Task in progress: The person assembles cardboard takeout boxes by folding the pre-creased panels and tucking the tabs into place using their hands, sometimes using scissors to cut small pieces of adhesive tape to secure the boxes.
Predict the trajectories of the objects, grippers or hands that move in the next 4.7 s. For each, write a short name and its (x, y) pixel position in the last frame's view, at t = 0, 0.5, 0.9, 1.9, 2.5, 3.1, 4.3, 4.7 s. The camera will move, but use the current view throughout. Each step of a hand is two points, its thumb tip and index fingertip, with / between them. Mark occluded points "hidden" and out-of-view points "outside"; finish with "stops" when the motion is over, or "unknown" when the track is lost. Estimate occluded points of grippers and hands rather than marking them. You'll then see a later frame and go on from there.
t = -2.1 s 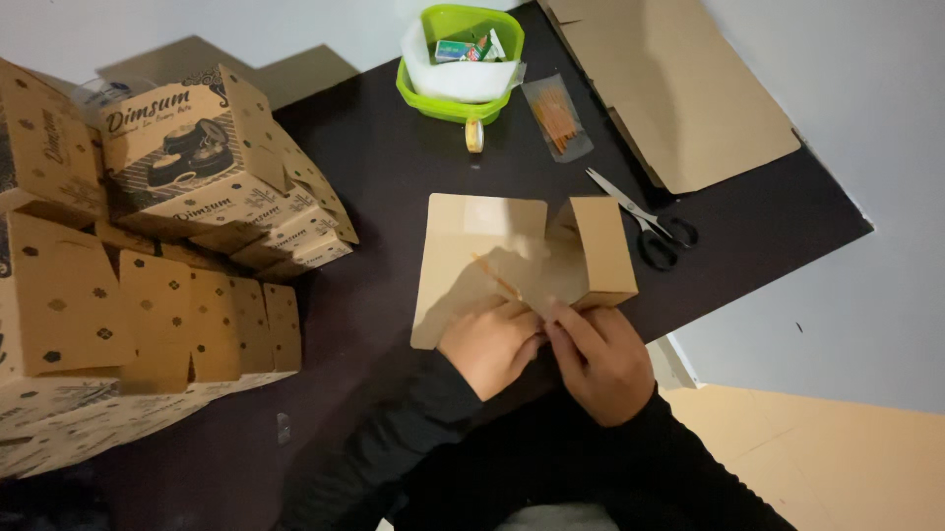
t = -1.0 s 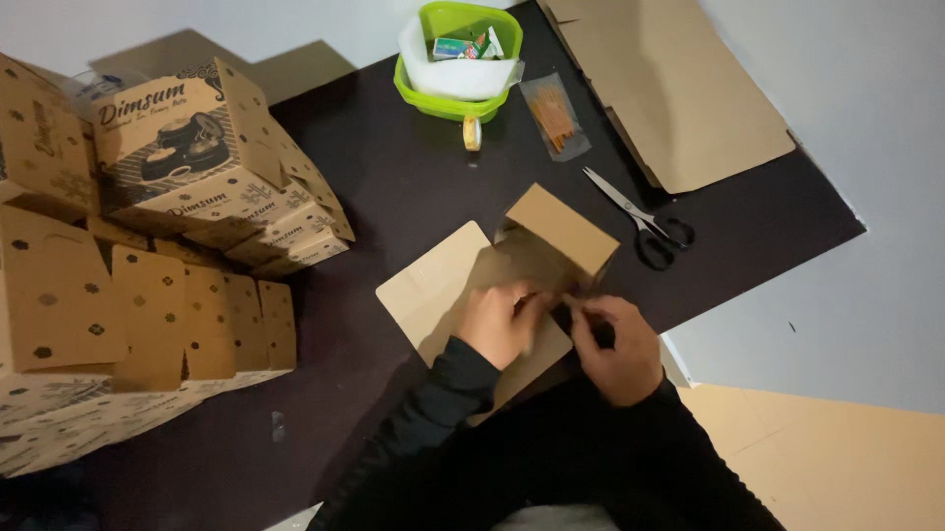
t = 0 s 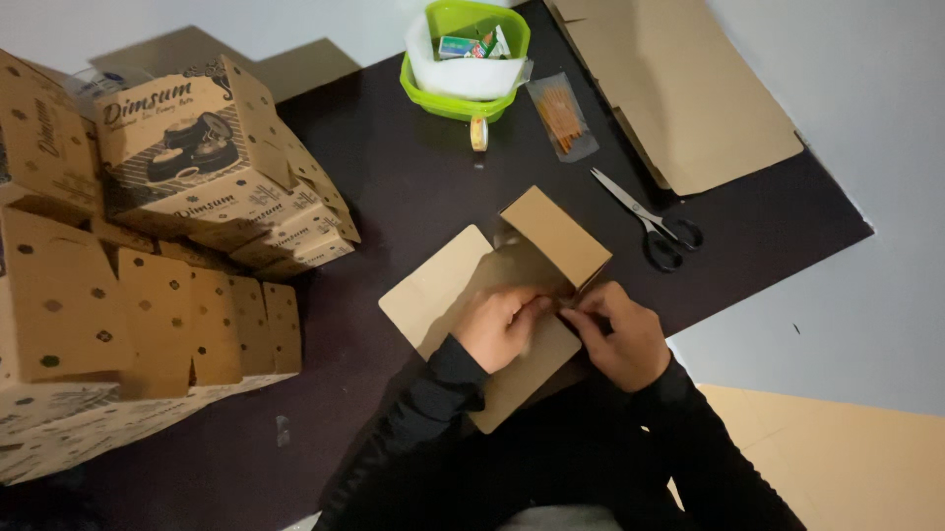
folded Dimsum cardboard box: (509, 280) (505, 279) (504, 281) (502, 281) (505, 283) (489, 287) (582, 232) (580, 226)
left hand: (549, 300)/(554, 293) (556, 296)/(560, 286) (555, 303)/(557, 291) (552, 302)/(549, 294) (554, 304)/(557, 295) (546, 283)/(531, 275) (553, 342)/(555, 289) (551, 321)/(554, 289)
right hand: (567, 308)/(582, 309) (557, 301)/(568, 301) (566, 299)/(574, 305) (562, 298)/(574, 310) (561, 299)/(569, 305) (543, 311)/(544, 301) (641, 270)/(657, 253) (610, 305)/(628, 265)

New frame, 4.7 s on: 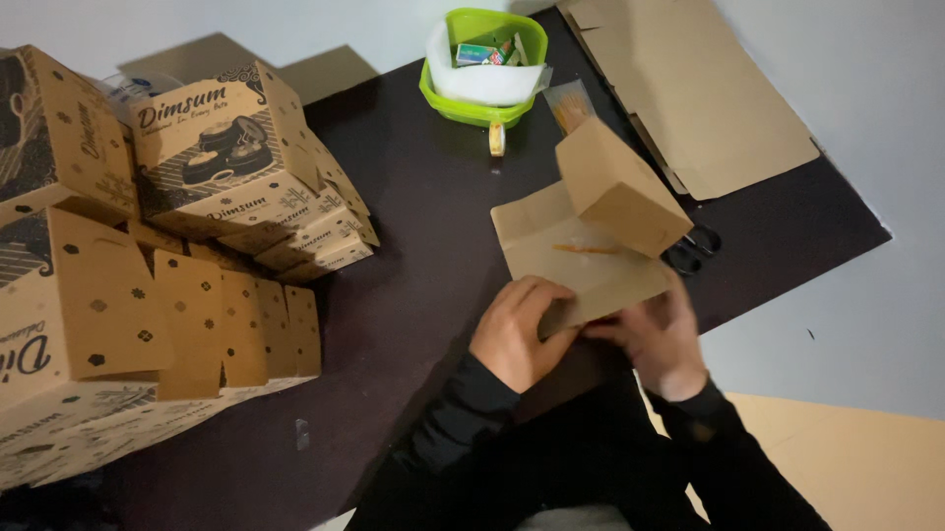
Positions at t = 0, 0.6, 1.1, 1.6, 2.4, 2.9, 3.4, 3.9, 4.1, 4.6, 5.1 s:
folded Dimsum cardboard box: (598, 229) (584, 217) (561, 214) (531, 227) (532, 225) (548, 216) (568, 218) (614, 302) (599, 315) (574, 275) (554, 273)
left hand: (570, 323)/(574, 291) (558, 287)/(557, 276) (562, 294)/(567, 299) (565, 295)/(565, 292) (560, 295)/(567, 289) (569, 301)/(571, 278) (569, 304)/(567, 292) (508, 303)/(519, 311) (506, 299)/(515, 302) (603, 280)/(556, 283) (542, 255)/(547, 245)
right hand: (629, 308)/(645, 267) (596, 303)/(625, 302) (575, 299)/(597, 310) (578, 298)/(586, 316) (583, 299)/(599, 304) (571, 300)/(593, 298) (575, 300)/(579, 307) (739, 246)/(699, 212) (601, 254)/(608, 228) (617, 276)/(619, 285) (613, 260)/(613, 252)

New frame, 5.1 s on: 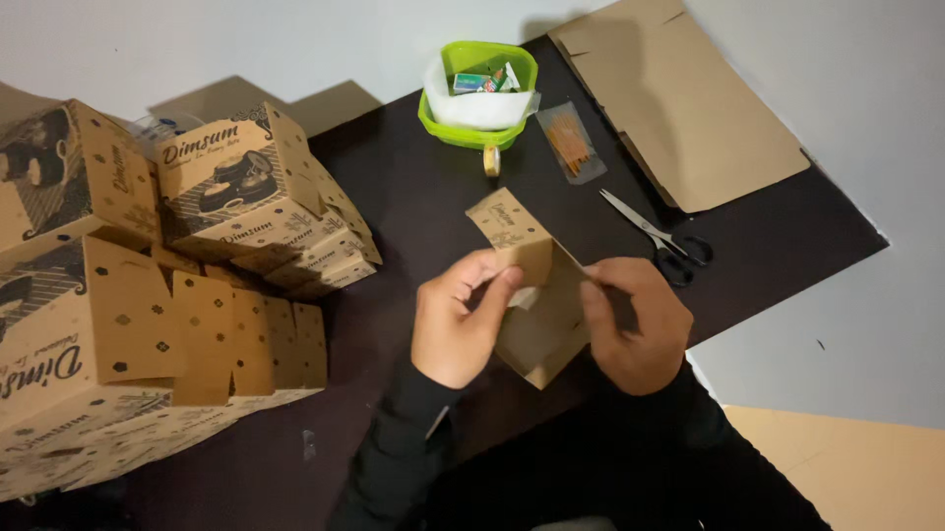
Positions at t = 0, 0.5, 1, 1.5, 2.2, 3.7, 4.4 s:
folded Dimsum cardboard box: (534, 288) (511, 264) (484, 281) (493, 298) (500, 338) (349, 313) (360, 321)
left hand: (523, 271)/(528, 261) (533, 299)/(542, 278) (547, 335)/(540, 282) (557, 372)/(544, 305) (436, 356)/(458, 331) (346, 367)/(340, 348) (479, 358)/(482, 338)
right hand: (589, 274)/(590, 266) (552, 287)/(557, 290) (545, 307)/(555, 283) (538, 312)/(558, 280) (558, 359)/(535, 348) (395, 369)/(367, 320) (688, 174)/(678, 174)

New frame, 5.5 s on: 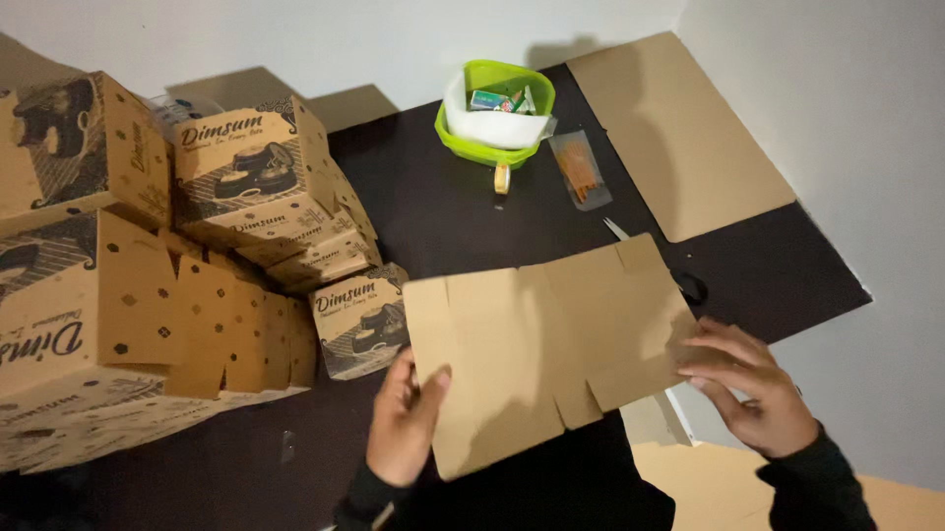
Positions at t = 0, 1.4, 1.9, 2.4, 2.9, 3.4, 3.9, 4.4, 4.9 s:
flat cardboard box blank: (546, 351) (599, 312) (568, 307) (573, 295) stops
black-handled scissors: (650, 263) (650, 263) (650, 263) (650, 263) (650, 263) (650, 263) (650, 263) (733, 214) (732, 216)
clear packet of orange picks: (580, 170) (580, 170) (575, 156) (581, 164) (597, 180) stops
orange plastic pick: hidden hidden hidden hidden (650, 209) (523, 306) stops
left hand: (449, 372)/(446, 341) (525, 355)/(465, 302) (545, 385)/(541, 322) (537, 381)/(538, 315) (518, 349)/(525, 320) (487, 321)/(508, 295) (513, 257)/(519, 224) (506, 159)/(499, 167) (510, 145)/(482, 125)
right hand: (694, 379)/(680, 371) (636, 190)/(638, 194) (587, 184)/(599, 196) (594, 181)/(600, 185) (675, 229)/(683, 228) (553, 332)/(556, 323) (723, 249)/(733, 230) (736, 240)/(748, 230) (734, 252)/(757, 230)

